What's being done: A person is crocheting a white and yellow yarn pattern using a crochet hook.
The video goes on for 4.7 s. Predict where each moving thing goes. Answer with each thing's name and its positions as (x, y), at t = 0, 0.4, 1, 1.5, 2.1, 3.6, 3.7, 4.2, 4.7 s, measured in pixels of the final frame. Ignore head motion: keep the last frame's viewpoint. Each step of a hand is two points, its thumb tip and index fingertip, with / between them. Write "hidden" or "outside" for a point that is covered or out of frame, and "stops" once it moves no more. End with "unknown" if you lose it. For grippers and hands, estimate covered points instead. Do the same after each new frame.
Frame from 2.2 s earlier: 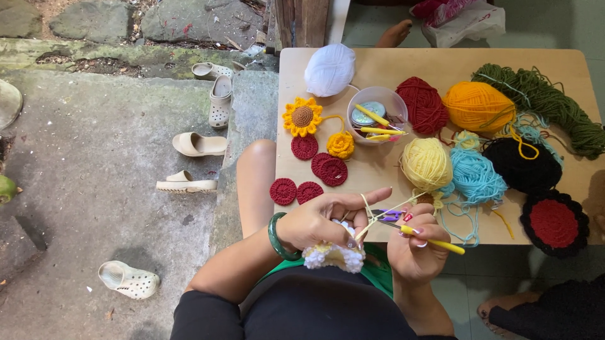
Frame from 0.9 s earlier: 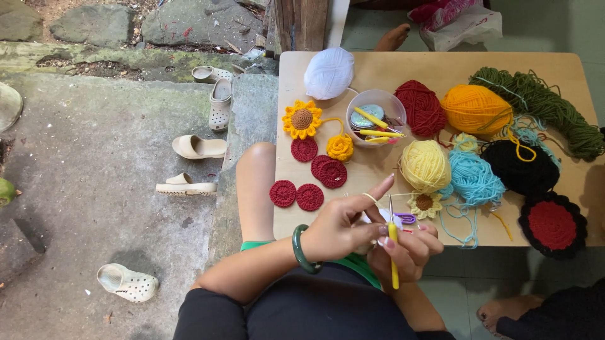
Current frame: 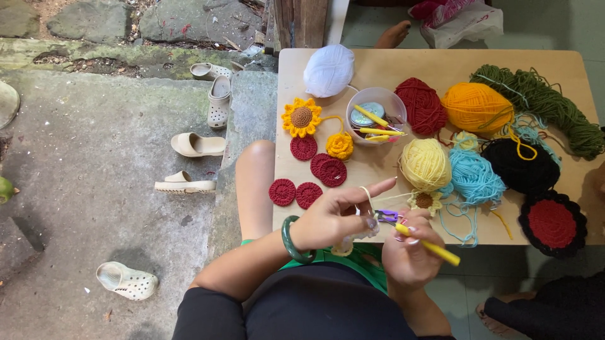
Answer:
yellow-handled crochet hook: (422, 243) (421, 243) (426, 236) (427, 235) (424, 242) (425, 246) (413, 256) (425, 249) (425, 242)
white and yellow crochet piece: (348, 243) (355, 249) (352, 249) (353, 254) (347, 254) (345, 255) (347, 258) (352, 251) (344, 249)
left hand: (372, 223)/(366, 226) (369, 229)/(368, 232) (375, 233)/(393, 186) (377, 241)/(399, 189) (378, 239)/(385, 158) (379, 230)/(377, 227) (379, 232)/(394, 184) (375, 230)/(380, 230) (371, 225)/(369, 230)
right hand: (411, 238)/(407, 237) (413, 242)/(416, 240) (424, 240)/(421, 234) (426, 240)/(426, 232) (419, 245)/(418, 240) (418, 249)/(420, 245) (409, 257)/(406, 254) (421, 248)/(423, 250) (423, 245)/(422, 240)

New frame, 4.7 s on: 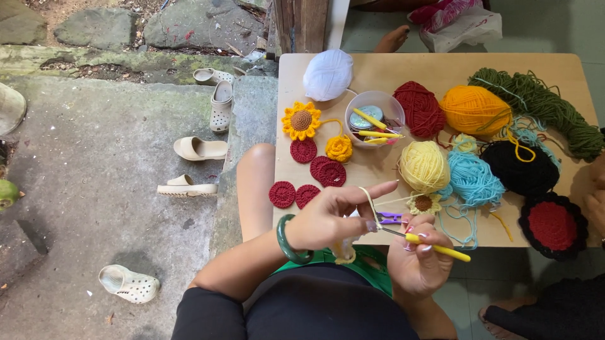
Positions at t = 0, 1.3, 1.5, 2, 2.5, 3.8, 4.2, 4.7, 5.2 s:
yellow-handled crochet hook: (424, 244) (424, 244) (410, 257) (424, 250) stops
white and yellow crochet piece: (344, 250) (357, 245) (358, 248) (350, 251) (348, 250) (347, 242) (352, 243) (353, 248) (344, 246)
left hand: (370, 227)/(368, 231) (377, 227)/(396, 196) (380, 226)/(381, 226) (364, 235)/(378, 227) (364, 234)/(375, 228) (360, 224)/(367, 223) (379, 226)/(393, 180) (382, 229)/(388, 168) (377, 233)/(389, 188)
right hand: (422, 246)/(421, 242) (419, 247)/(415, 239) (400, 247)/(398, 246) (418, 252)/(420, 252) (422, 244)/(423, 240) (422, 242)/(418, 236) (423, 242)/(421, 234) (415, 245)/(417, 239) (417, 245)/(421, 245)

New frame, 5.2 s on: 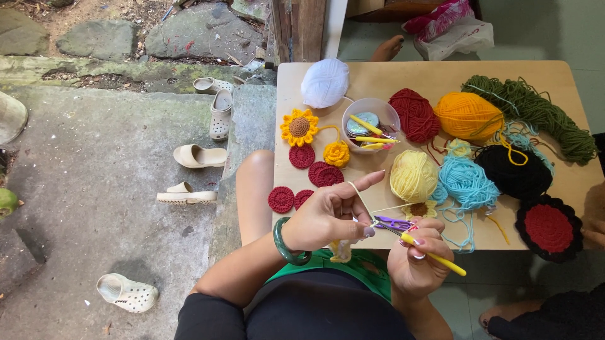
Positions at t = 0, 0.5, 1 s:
left hand: (373, 236)/(384, 192) (366, 231)/(379, 177) (368, 229)/(379, 177)

